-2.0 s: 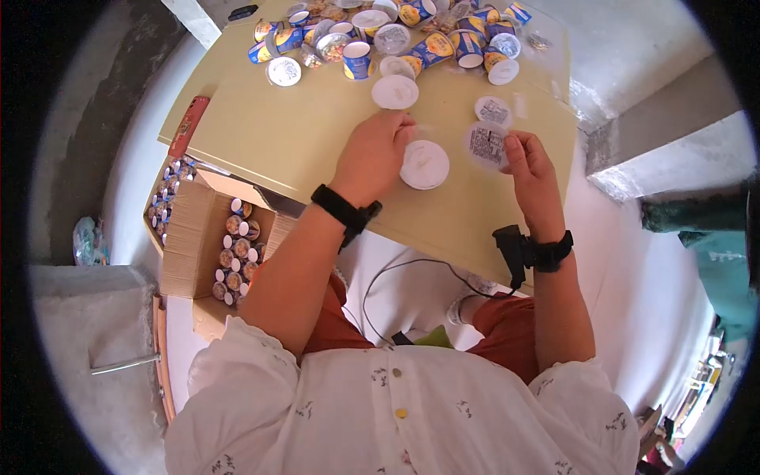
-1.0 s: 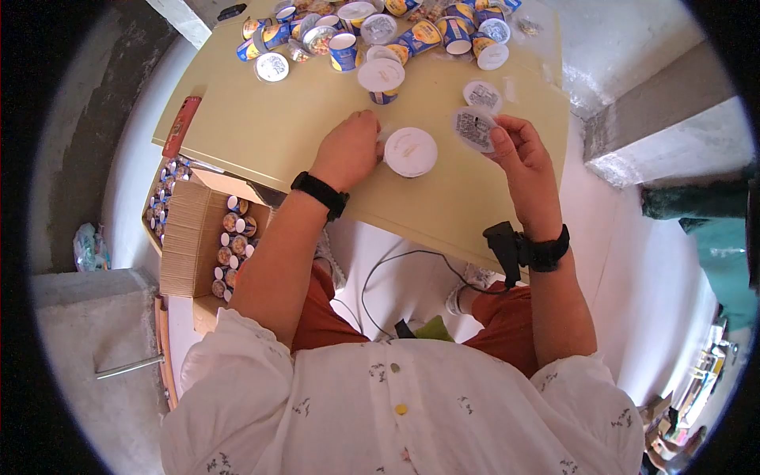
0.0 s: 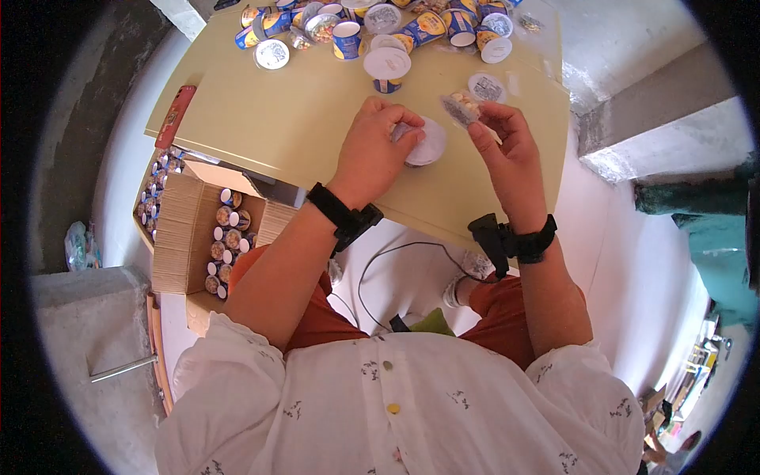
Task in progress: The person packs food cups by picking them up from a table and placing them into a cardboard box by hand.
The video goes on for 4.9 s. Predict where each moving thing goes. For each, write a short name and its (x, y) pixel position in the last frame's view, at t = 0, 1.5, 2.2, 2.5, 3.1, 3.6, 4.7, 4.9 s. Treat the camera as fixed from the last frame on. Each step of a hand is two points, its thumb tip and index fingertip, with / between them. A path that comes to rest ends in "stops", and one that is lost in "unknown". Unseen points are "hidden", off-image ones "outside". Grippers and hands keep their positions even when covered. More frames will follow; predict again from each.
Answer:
blue food cup with white lid: (423, 142) (418, 145) (416, 145) (415, 146) (416, 147) (417, 146) (445, 136) (447, 137)
clear cereal topping tub: (461, 109) (419, 135) (419, 136) (418, 136) (419, 137) (418, 136) (454, 142) (455, 147)
left hand: (417, 134)/(415, 122) (423, 160)/(416, 113) (423, 163)/(414, 112) (422, 164)/(413, 112) (421, 164)/(413, 113) (425, 157)/(413, 122) (442, 167)/(441, 112) (443, 176)/(447, 115)
right hand: (472, 127)/(481, 110) (431, 169)/(438, 125) (432, 165)/(438, 123) (429, 167)/(437, 124) (431, 162)/(434, 125) (436, 158)/(436, 130) (483, 138)/(464, 117) (489, 138)/(465, 117)

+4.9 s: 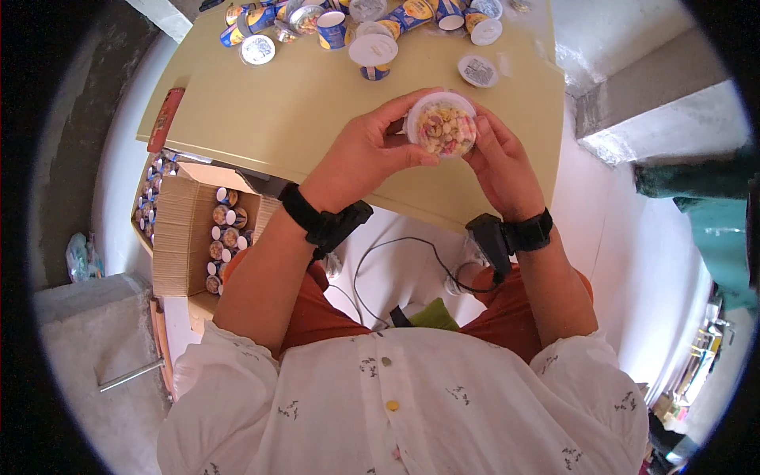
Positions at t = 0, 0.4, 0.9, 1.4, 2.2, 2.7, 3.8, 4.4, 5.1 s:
blue food cup with white lid: (436, 120) (436, 135) (446, 130) (446, 122) (449, 120) (446, 129) (419, 142) (423, 132) (426, 137)
clear cereal topping tub: (445, 129) (446, 154) (459, 159) (461, 152) (454, 133) (451, 138) (456, 139) (467, 131) (455, 141)
left hand: (433, 160)/(434, 97) (422, 178)/(437, 106) (424, 170)/(434, 114) (430, 151)/(436, 106) (417, 110)/(431, 99) (419, 112)/(434, 107) (420, 110)/(431, 143) (436, 116)/(420, 112) (428, 124)/(410, 116)
right hand: (480, 118)/(455, 99) (475, 121)/(444, 111) (487, 119)/(453, 112) (485, 118)/(453, 111) (486, 103)/(448, 107) (481, 108)/(446, 112) (450, 129)/(459, 119) (468, 121)/(466, 116) (469, 126)/(451, 113)

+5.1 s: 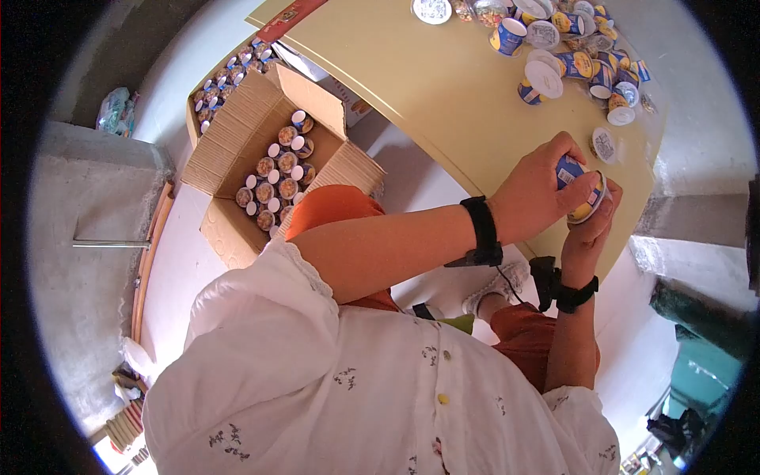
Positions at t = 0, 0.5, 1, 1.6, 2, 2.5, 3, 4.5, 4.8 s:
blue food cup with white lid: (577, 186) (595, 185) (570, 184) (550, 188) (545, 114) (279, 118) (288, 133) (314, 133) (311, 132)
clear cereal topping tub: (596, 203) (588, 194) (580, 186) (556, 187) (552, 99) (279, 103) (291, 129) (314, 132) (311, 130)
left hand: (593, 182)/(575, 164) (596, 157)/(595, 160) (575, 160)/(564, 177) (564, 171)/(539, 167) (556, 86)/(531, 88) (250, 99)/(277, 99) (280, 132)/(291, 131) (322, 135)/(322, 134) (316, 132)/(316, 136)
right hand: (613, 199)/(595, 176) (632, 191)/(601, 181) (564, 187)/(590, 173) (564, 188)/(563, 177) (593, 101)/(561, 91) (284, 81)/(293, 91) (293, 115)/(299, 121) (306, 114)/(311, 118) (306, 114)/(311, 117)

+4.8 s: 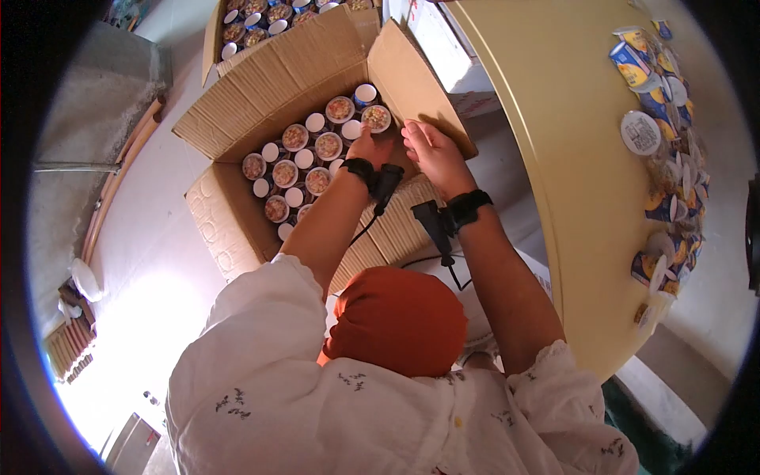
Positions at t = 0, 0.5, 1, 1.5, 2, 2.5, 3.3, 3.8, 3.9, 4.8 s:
blue food cup with white lid: (651, 271) (651, 271) (651, 271) (651, 271) (656, 267) (641, 275) (621, 312) (611, 326) stops
blue paper cup with pudding insert: (670, 292) (670, 292) (670, 292) (672, 295) (664, 272) (652, 280) (638, 309) (639, 343) (639, 353) (624, 384)
blue and yellow paper cup: (676, 253) (676, 253) (676, 253) (676, 253) (676, 253) (669, 265) (657, 270) stops
left hand: (385, 128)/(379, 128) (388, 109)/(400, 115) (682, 295)/(675, 284) (657, 305)/(667, 272) (641, 305)/(675, 300) (635, 309)/(654, 309) (612, 346)/(644, 335) (607, 360)/(638, 341) (616, 359)/(645, 342) (630, 349)/(635, 350)
right hand: (408, 126)/(404, 124) (466, 178)/(456, 154) (670, 345)/(675, 313) (679, 309)/(687, 299) (667, 272)/(680, 262) (649, 290)/(658, 278) (634, 316)/(636, 312) (636, 343)/(638, 339) (636, 352)/(638, 348) (618, 375)/(639, 369)

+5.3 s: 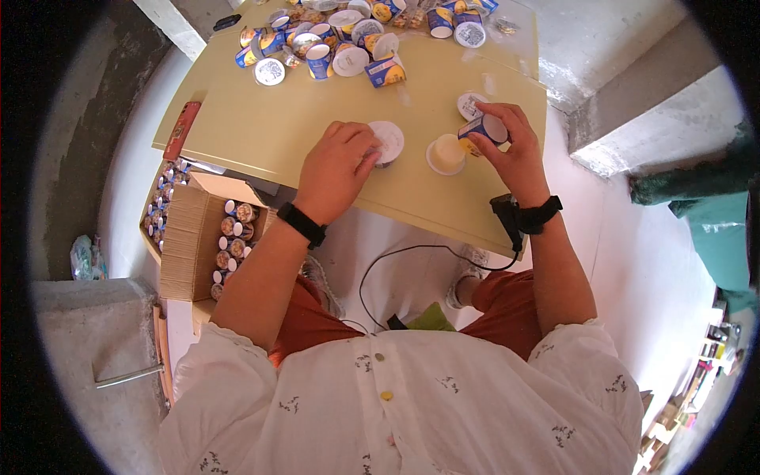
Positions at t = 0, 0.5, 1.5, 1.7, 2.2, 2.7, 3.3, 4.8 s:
clear cereal topping tub: (473, 106) (473, 106) (473, 106) (473, 106) (475, 107) (466, 96) (396, 128) (375, 137)
blue paper cup with pudding insert: (482, 134) (454, 145) (487, 152) (488, 146) stops
left hand: (373, 156)/(374, 145) (377, 148)/(374, 130) (371, 132)/(370, 122) (365, 127)/(363, 118) (353, 131)/(351, 114) (362, 149)/(369, 121) (396, 161)/(381, 105) (386, 160)/(367, 122)
right hand: (472, 138)/(480, 108) (446, 151)/(449, 119) (479, 144)/(484, 125) (478, 125)/(484, 112) (465, 119)/(469, 103) (473, 100)/(472, 96) (418, 117)/(403, 113) (348, 388)/(317, 396)

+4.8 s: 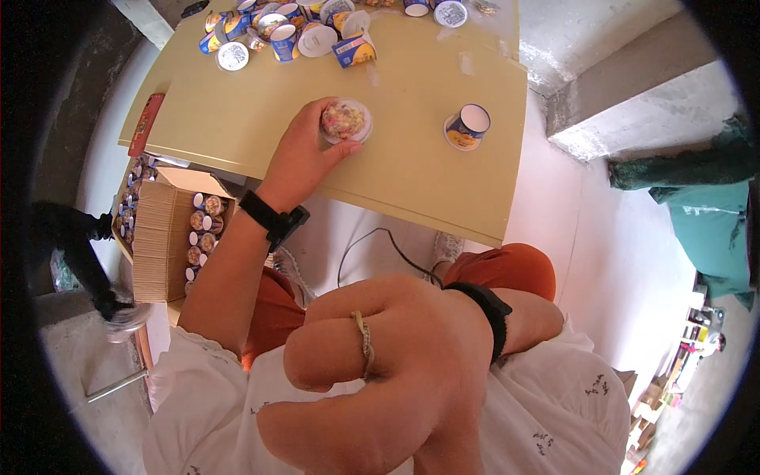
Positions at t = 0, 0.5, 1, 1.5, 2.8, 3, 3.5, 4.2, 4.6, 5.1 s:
blue food cup with white lid: (348, 125) (347, 126) (349, 130) (352, 129) (353, 121) (357, 115) (367, 119) (368, 109) (370, 108) (373, 114)
clear cereal topping tub: (343, 120) (344, 121) (347, 120) (347, 120) (358, 122) (360, 117) (364, 123) (370, 130) (370, 128) (377, 142)
left hand: (352, 144)/(332, 103) (354, 147)/(336, 107) (355, 150)/(338, 107) (353, 150)/(337, 106) (356, 149)/(341, 99) (358, 145)/(347, 93) (357, 130)/(358, 99) (363, 146)/(362, 96) (363, 150)/(358, 92) (370, 169)/(364, 96)
right hand: (314, 413)/(278, 429) (362, 136)/(348, 115) (371, 126)/(365, 105) (371, 126)/(362, 106) (367, 128)/(367, 98) (373, 119)/(376, 90) (376, 126)/(378, 101) (377, 133)/(383, 91) (376, 140)/(382, 92) (401, 108)/(386, 93)

